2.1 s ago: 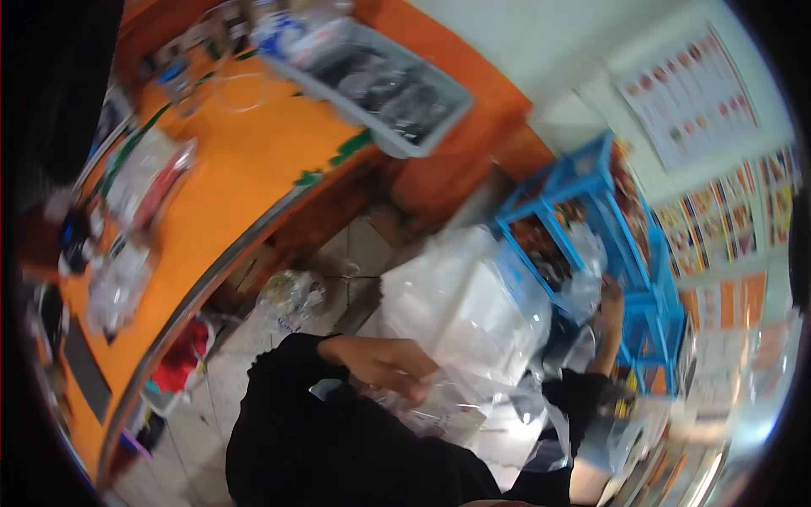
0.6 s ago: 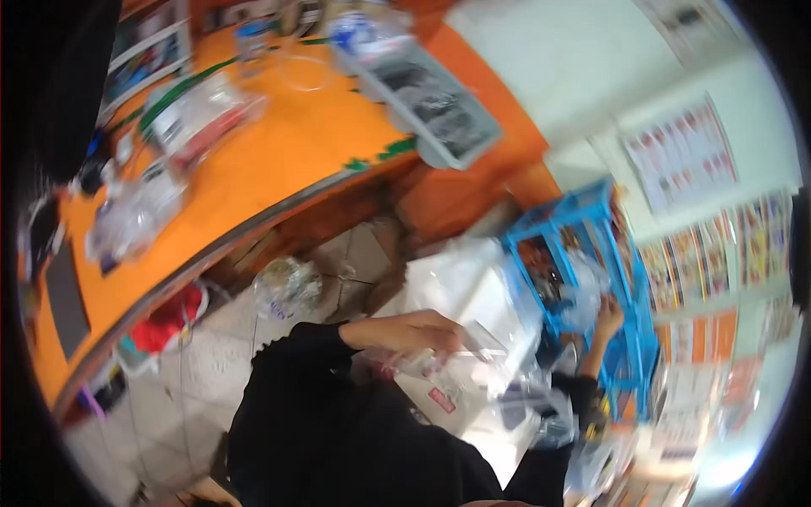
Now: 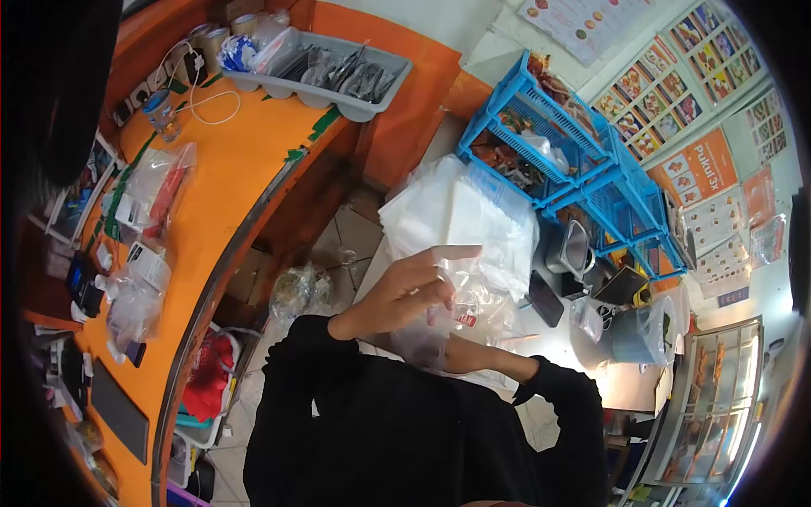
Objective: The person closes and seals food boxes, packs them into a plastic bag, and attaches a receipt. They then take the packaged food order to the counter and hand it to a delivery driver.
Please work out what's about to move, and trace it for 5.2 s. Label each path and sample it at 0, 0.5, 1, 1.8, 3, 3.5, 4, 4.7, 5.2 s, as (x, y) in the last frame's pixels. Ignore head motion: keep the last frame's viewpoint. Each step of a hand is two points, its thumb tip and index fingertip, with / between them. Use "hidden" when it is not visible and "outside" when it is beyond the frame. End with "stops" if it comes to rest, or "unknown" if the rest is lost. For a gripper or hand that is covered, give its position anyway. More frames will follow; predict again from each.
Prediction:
cream and red food box in a clear plastic bag: (463, 311) (475, 325) (453, 321) (469, 304) (532, 301) (465, 333) (471, 331) (463, 298) (450, 303)
left hand: (448, 290)/(449, 300) (433, 298)/(447, 234) (459, 298)/(461, 279) (473, 307)/(475, 309) (583, 275)/(603, 253) (459, 330)/(464, 312) (453, 340)/(458, 319) (436, 329)/(436, 304) (419, 328)/(422, 305)
right hand: (422, 359)/(414, 353) (659, 360)/(628, 325) (479, 308)/(480, 299) (448, 307)/(447, 290) (515, 361)/(500, 328) (433, 404)/(422, 392) (561, 226)/(562, 228) (470, 241)/(471, 238) (490, 240)/(490, 236)

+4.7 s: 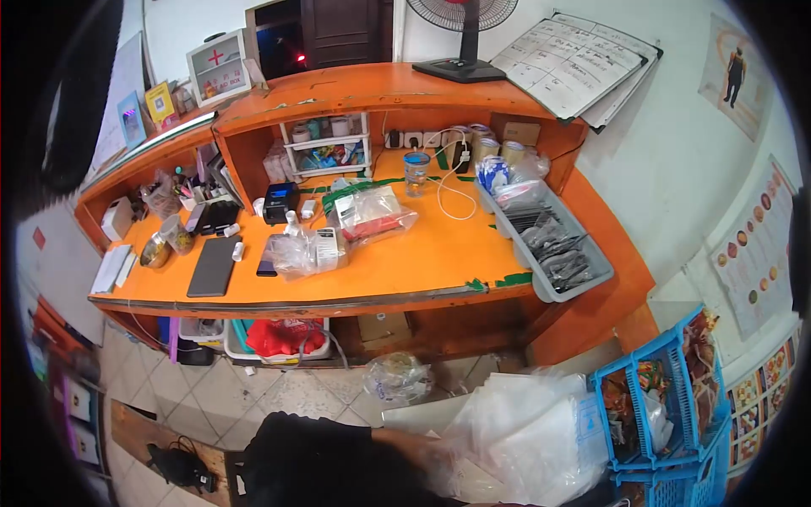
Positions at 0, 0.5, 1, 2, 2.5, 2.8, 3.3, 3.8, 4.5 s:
cream and red food box in a clear plastic bag: (471, 475) (467, 475) (444, 486) (433, 487) (435, 482) (434, 479) (445, 476) (452, 477) (457, 492)
left hand: (429, 471)/(451, 460) (428, 466)/(449, 457) (426, 480)/(447, 474) (421, 485)/(441, 468) (417, 482)/(436, 472) (418, 479)/(433, 473) (427, 480)/(448, 482) (431, 484)/(461, 478) (448, 486)/(462, 472)
right hand: (519, 444)/(524, 443) (534, 456)/(539, 455) outside outside outside outside (436, 495)/(447, 491) (445, 491)/(452, 489) (431, 505)/outside

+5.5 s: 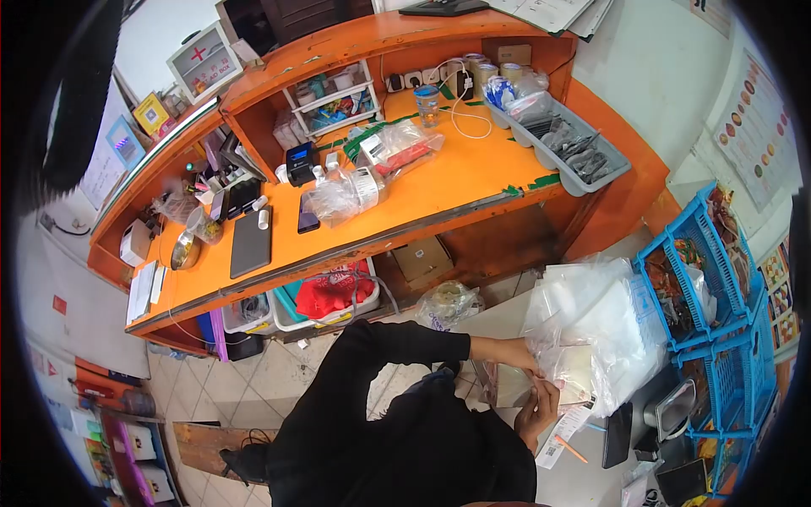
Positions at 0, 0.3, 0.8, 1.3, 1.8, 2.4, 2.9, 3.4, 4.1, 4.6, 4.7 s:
long white printed receipt: (563, 436) (563, 436) (563, 436) (563, 436) (563, 436) (563, 436) (563, 436) (566, 428) (577, 427) (565, 389) (567, 387)
orange wrapped straw: (570, 449) (570, 449) (570, 449) (570, 449) (570, 449) (570, 449) (570, 449) (577, 452) (584, 464) stops
left hand: (540, 374)/(556, 361) (539, 370)/(559, 354) (540, 365)/(550, 349) (555, 368)/(552, 359) (555, 365)/(553, 362) (543, 368)/(545, 363) (533, 382)/(540, 376) (526, 380)/(547, 369) (533, 377)/(544, 381) (543, 379)/(543, 390) (547, 394)/(557, 391)
right hand: (536, 389)/(535, 380) (534, 380)/(534, 368) (545, 378)/(544, 374) (547, 378)/(564, 370) (542, 381)/(557, 369) (548, 378)/(561, 367) (556, 390)/(560, 385) (575, 443)/(589, 442) (590, 422)/(613, 414) (565, 401)/(577, 382) (566, 403)/(578, 384)

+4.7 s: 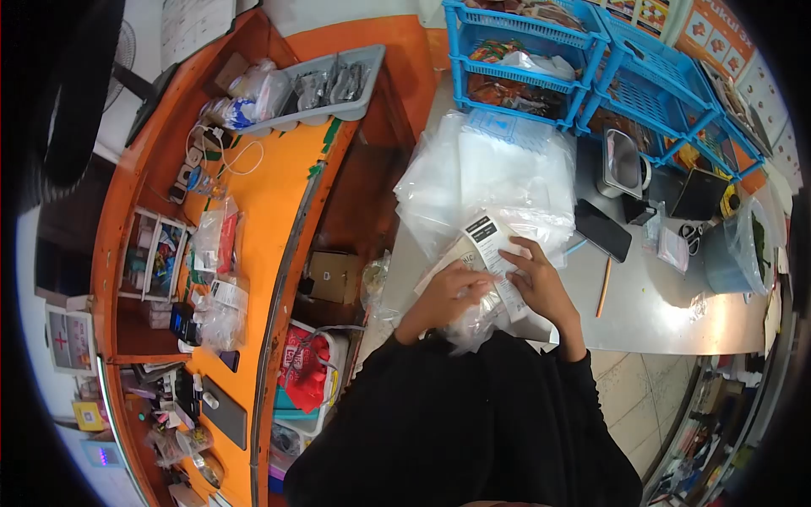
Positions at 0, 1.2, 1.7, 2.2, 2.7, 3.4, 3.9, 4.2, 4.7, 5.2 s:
cream and red food box in a clear plastic bag: (463, 289) (493, 285) (497, 279) (483, 281) (468, 283) stops
long white printed receipt: (498, 266) (522, 260) (524, 252) (517, 253) (500, 249) (504, 245) (512, 252) (515, 255) (518, 263) (522, 263)
left hand: (484, 293)/(492, 280) (535, 283)/(524, 251) (540, 272)/(528, 244) (534, 273)/(522, 239) (530, 277)/(516, 242) (531, 276)/(519, 243) (557, 316)/(542, 297) (543, 292)/(522, 288) (538, 296)/(535, 298) (551, 302)/(552, 293)
right hand: (514, 277)/(504, 253) (645, 196)/(639, 202) (653, 221)/(647, 234) (639, 222)/(637, 232) (502, 224)/(497, 220) (481, 215)/(461, 204) (651, 206)/(653, 206) (647, 193)/(640, 200) (648, 223)/(647, 234) (643, 220)/(640, 230)

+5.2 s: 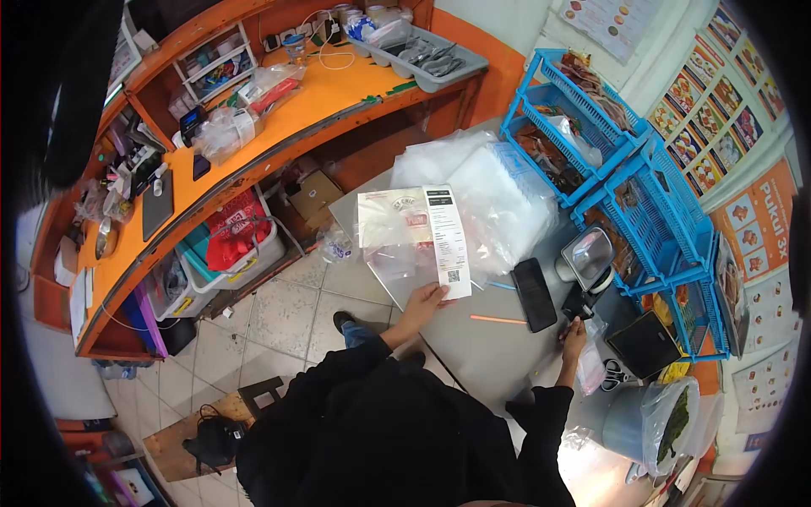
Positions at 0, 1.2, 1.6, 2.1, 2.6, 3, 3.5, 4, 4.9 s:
cream and red food box in a clear plastic bag: (403, 224) (403, 224) (403, 224) (403, 224) (403, 224) (403, 224) (400, 221) (391, 220) (303, 93)
long white printed receipt: (447, 241) (443, 240) (441, 241) (444, 238) (444, 239) (444, 240) (448, 220) (403, 202) (311, 68)
left hand: (447, 288)/(454, 287) (433, 293)/(442, 293) (431, 293)/(440, 294) (434, 292)/(436, 297) (432, 287)/(439, 293) (431, 294)/(437, 300) (394, 236)/(374, 208) (385, 179)/(387, 200) (260, 63)/(263, 64)
right hand: (577, 316)/(570, 325) (573, 324)/(566, 331) (465, 303)/(462, 316) (446, 300)/(442, 321) (454, 309)/(453, 330) (443, 293)/(440, 311) (434, 272)/(430, 285) (427, 269)/(421, 276) (345, 92)/(353, 90)

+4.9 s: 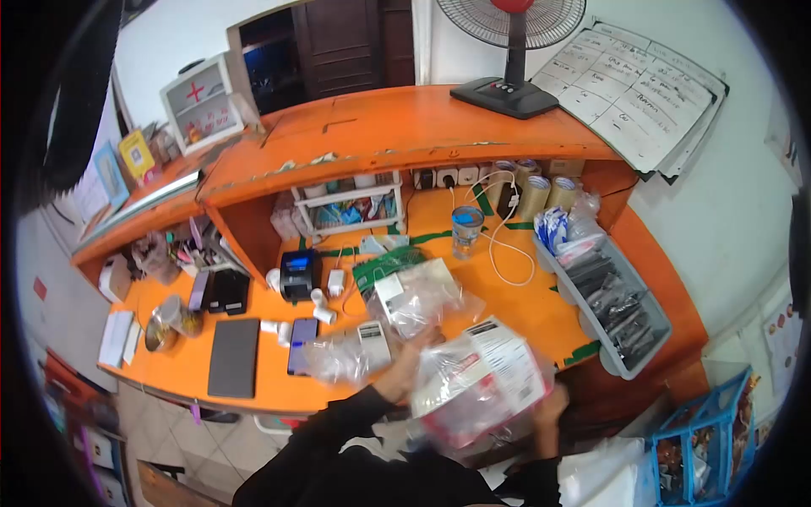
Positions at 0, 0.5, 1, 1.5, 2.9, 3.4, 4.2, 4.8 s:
cream and red food box in a clear plastic bag: (482, 380) (518, 318) (535, 305) (541, 290) stops
long white printed receipt: (509, 364) (533, 302) (539, 295) (551, 278) stops
cream and red food box in a clear plastic bag: (418, 297) (418, 297) (418, 297) (422, 300) (501, 309) stops
small clear food bag with a white label: (347, 354) (347, 354) (347, 354) (347, 354) (350, 350) (349, 351) (333, 364) (333, 360)
left hand: (433, 319)/(440, 330) (489, 347)/(499, 324) (507, 356)/(519, 319) (422, 309)/(423, 286) (361, 350)/(351, 330) (359, 351)/(351, 330) (324, 367)/(324, 355) (324, 364)/(326, 352)
right hand: (533, 391)/(542, 386) (600, 347)/(607, 335) (576, 329)/(592, 316) (533, 319)/(563, 297) (462, 351)/(483, 333) (460, 351)/(481, 333) (455, 357)/(475, 345) (458, 353)/(480, 345)

